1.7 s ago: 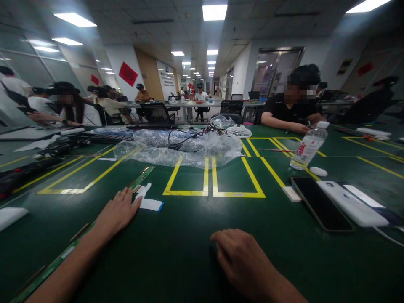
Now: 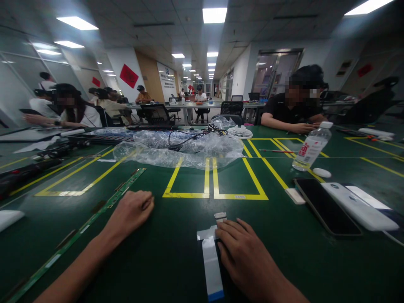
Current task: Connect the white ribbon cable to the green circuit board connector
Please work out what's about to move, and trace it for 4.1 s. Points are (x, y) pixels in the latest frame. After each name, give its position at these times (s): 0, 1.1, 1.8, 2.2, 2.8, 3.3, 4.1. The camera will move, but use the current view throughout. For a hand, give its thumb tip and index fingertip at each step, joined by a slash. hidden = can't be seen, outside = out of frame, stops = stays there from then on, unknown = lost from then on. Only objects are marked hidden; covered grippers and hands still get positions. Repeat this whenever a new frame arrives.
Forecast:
long green circuit board: (97, 215) (98, 213) (111, 223) (130, 224) (166, 226) (180, 223) (204, 205)
left hand: (153, 200)/(145, 210) (96, 184)/(89, 199) (118, 201)/(119, 203) (130, 199)/(133, 196) (168, 211)/(183, 206) (193, 198)/(204, 204) (202, 208)/(221, 203)
right hand: (220, 244)/(211, 237) (220, 246)/(212, 235) (220, 249)/(213, 224) stops

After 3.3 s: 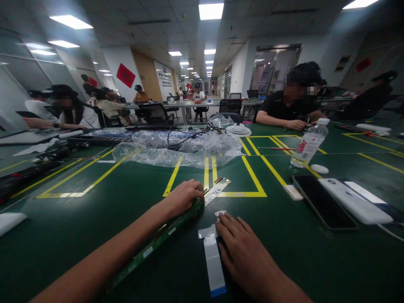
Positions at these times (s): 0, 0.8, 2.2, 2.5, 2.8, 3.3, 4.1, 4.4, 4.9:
long green circuit board: (181, 221) (204, 204) stops
white ribbon cable with blue tip: (211, 253) (209, 251) (207, 242) stops
left hand: (193, 197)/(204, 203) (202, 207)/(221, 201) stops
right hand: (221, 244)/(212, 223) (216, 243)/(212, 222) (213, 237)/(214, 216) (215, 238)/(214, 216) (216, 239)/(214, 216) (218, 238)/(214, 216) stops

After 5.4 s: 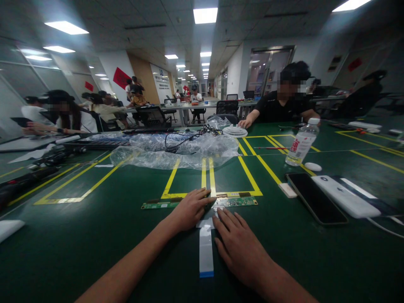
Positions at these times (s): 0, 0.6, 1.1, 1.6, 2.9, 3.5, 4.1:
long green circuit board: (199, 204) (200, 205) (199, 206) (161, 212) hidden (92, 223) (92, 223)
white ribbon cable with blue tip: (206, 241) (205, 240) (206, 242) (177, 236) hidden (192, 246) (202, 250)
left hand: (202, 207)/(217, 198) (203, 207)/(216, 198) (204, 200)/(207, 198) (159, 205)/(164, 205) unknown

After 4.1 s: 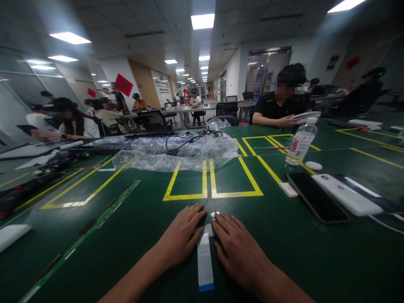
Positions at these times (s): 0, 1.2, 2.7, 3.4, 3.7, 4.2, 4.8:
long green circuit board: (95, 226) (105, 220) (185, 204) (202, 204) stops
left hand: (203, 229)/(208, 213) (131, 207)/(128, 209) (192, 222)/(198, 205) (207, 226)/(216, 209) stops

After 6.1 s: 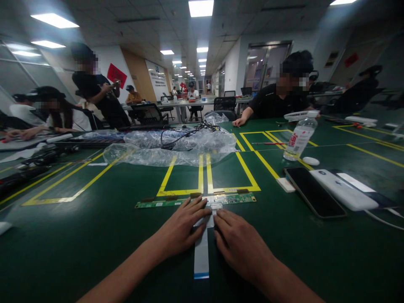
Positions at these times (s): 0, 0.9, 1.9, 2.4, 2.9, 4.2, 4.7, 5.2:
long green circuit board: (197, 201) (196, 201) (132, 210) (107, 212) (86, 213) (86, 213) (89, 210) (102, 208)
white ribbon cable with blue tip: (202, 243) (204, 242) (158, 222) (140, 215) (125, 209) (206, 236) stops
left hand: (203, 227)/(213, 212) (204, 224)/(212, 209) (152, 213)/(154, 199) unknown
right hand: (216, 232)/(210, 215) (217, 231)/(210, 219) (220, 223)/(216, 226) (219, 224)/(217, 230) (219, 225)/(216, 230) (217, 230)/(211, 213) stops

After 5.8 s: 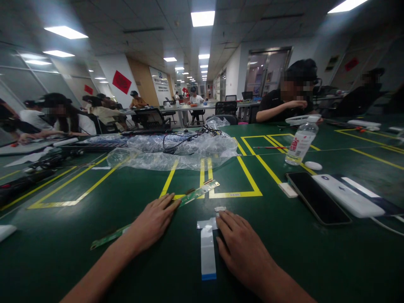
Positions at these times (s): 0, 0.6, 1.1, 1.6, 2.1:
long green circuit board: (165, 210) (179, 210) (189, 206) (193, 207) (193, 208)
left hand: (170, 213)/(179, 200) (187, 226)/(191, 206) (198, 229)/(206, 207) (201, 235)/(209, 210) (201, 241)/(208, 210)

